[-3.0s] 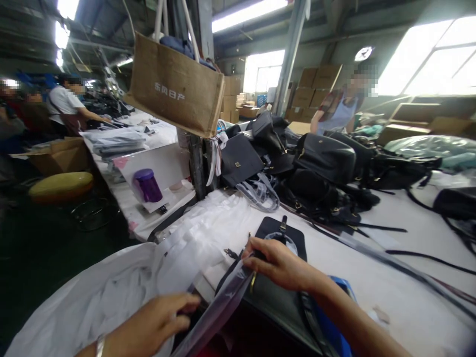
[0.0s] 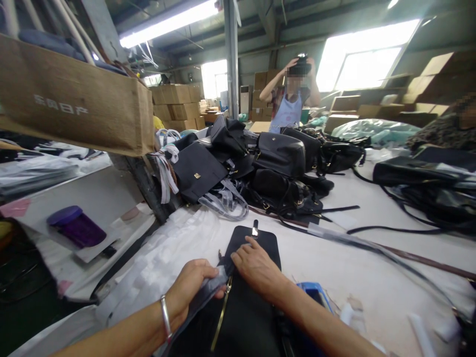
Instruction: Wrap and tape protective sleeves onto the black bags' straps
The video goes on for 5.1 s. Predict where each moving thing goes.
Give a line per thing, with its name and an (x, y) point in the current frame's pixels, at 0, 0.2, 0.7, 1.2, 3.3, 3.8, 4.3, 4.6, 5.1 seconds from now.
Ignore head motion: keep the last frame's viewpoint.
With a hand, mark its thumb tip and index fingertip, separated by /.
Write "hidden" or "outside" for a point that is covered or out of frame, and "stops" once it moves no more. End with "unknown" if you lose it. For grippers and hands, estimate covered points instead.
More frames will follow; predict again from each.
black backpack with gold zipper: (247, 309) (247, 309) (247, 309) (247, 309) (247, 309) (249, 268) (243, 282) (245, 282) (245, 287)
translucent strap sleeve: (208, 290) (210, 288) (218, 280) (226, 272) hidden (249, 240) (242, 213) (240, 218) (241, 225)
translucent strap sleeve: hidden hidden hidden hidden hidden (264, 274) (259, 255) (267, 193) (252, 222)
left hand: (220, 273)/(219, 278) (221, 273)/(220, 279) (225, 264)/(223, 273) (229, 260)/(233, 268) unknown

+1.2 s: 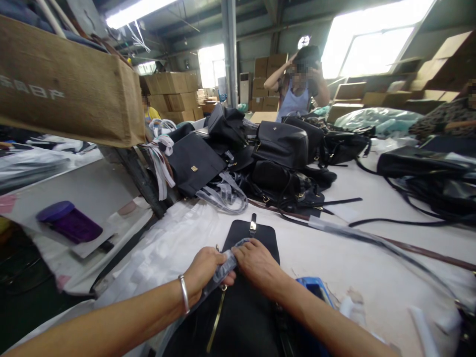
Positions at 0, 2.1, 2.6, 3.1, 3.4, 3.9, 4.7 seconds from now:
black backpack with gold zipper: (244, 307) (244, 307) (246, 264) (238, 278) (242, 278) (241, 282) (243, 283)
translucent strap sleeve: (223, 268) hidden (247, 236) (240, 207) (237, 213) (238, 219) (243, 222)
translucent strap sleeve: hidden hidden (263, 270) (258, 251) (266, 186) (250, 217) (254, 220)

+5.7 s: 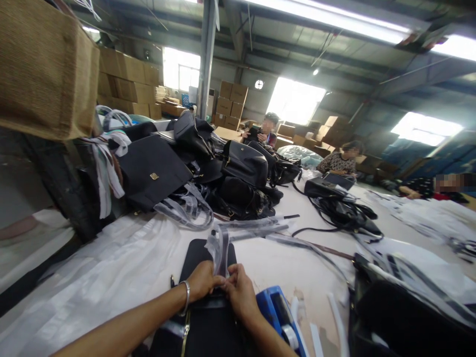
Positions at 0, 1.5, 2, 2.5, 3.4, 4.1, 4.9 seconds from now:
black backpack with gold zipper: (207, 317) (207, 286) (211, 295) (211, 286) (211, 286) (213, 281) (208, 300)
translucent strap sleeve: (214, 248) (212, 249) (217, 250) (213, 249) (202, 240) (190, 227) (192, 236)
translucent strap sleeve: (224, 246) (230, 242) (235, 242) (243, 227) (232, 246) (209, 254) (210, 252)
left hand: (226, 281)/(221, 285) (232, 268)/(226, 281) (237, 274)/(231, 281) (233, 268)/(231, 278) (224, 249)/(222, 266) (210, 237)/(213, 246) (213, 239)/(214, 249)
right hand: (226, 286)/(226, 277) (219, 285)/(213, 296) (227, 245)/(225, 255) (243, 234)/(237, 241) (226, 262)/(224, 267) (220, 303)/(222, 296) (218, 270)/(216, 289)

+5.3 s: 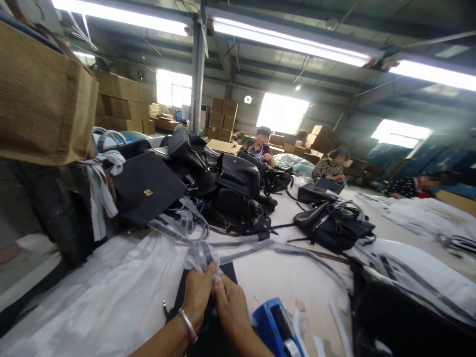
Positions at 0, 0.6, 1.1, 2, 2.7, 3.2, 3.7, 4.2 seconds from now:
black backpack with gold zipper: (205, 322) (206, 344) (212, 332) (201, 320) (194, 332) (197, 335) (203, 334) (201, 335)
translucent strap sleeve: (193, 256) (189, 250) (189, 259) (175, 277) (170, 251) (175, 249) (181, 253) (183, 257)
translucent strap sleeve: (208, 260) (209, 269) (216, 260) (226, 257) stops
left hand: (218, 259)/(217, 266) (209, 251)/(212, 262) (208, 266)/(212, 277) (174, 248)/(181, 247) (179, 243)/(181, 252) (188, 246)/(188, 254) (198, 264)/(203, 273) (192, 254)/(198, 261)
right hand: (217, 277)/(208, 288) (221, 305)/(218, 305) (225, 284)/(223, 280) outside/(208, 355) (191, 293)/(190, 299) (190, 288)/(190, 293) (190, 282)/(187, 282) (196, 278)/(193, 286)

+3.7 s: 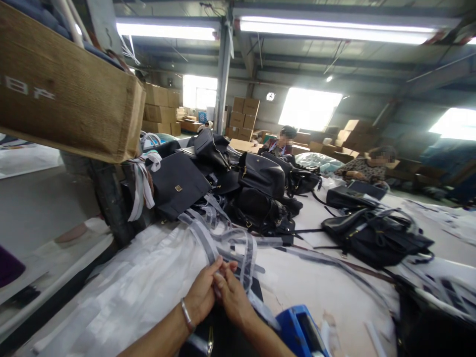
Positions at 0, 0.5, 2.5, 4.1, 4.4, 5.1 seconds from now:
black backpack with gold zipper: (227, 325) (225, 325) (237, 334) (237, 334) (231, 339) (231, 320)
left hand: (225, 257)/(229, 267) (220, 247)/(225, 255) outside unknown
right hand: (217, 273)/(214, 274) (223, 271)/(219, 278) (225, 332)/(224, 315) outside outside outside

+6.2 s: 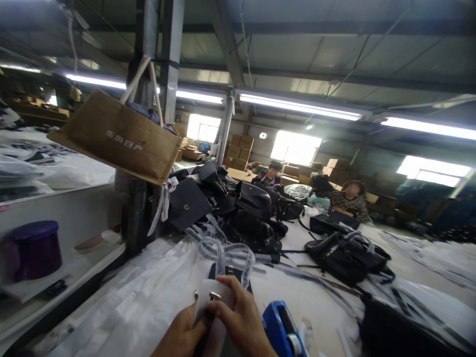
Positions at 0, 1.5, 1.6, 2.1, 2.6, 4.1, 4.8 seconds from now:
black backpack with gold zipper: (227, 317) (231, 337) (232, 337) (230, 338) (228, 335) (236, 350) (238, 356)
white protective wrapping sheet: (213, 305) (219, 315) (219, 314) (221, 318) (221, 305) (232, 329) (232, 327)
left hand: (217, 309)/(224, 306) (218, 306)/(226, 312) (218, 306)/(227, 321) (224, 317)/(228, 326) (229, 305)/(227, 311) (241, 329)/(233, 333) (241, 327)/(233, 332)
right hand: (214, 304)/(217, 288) (239, 290)/(227, 293) (240, 297)/(227, 291) (228, 297)/(230, 309) (232, 295)/(234, 308) (298, 336)/(290, 334) outside

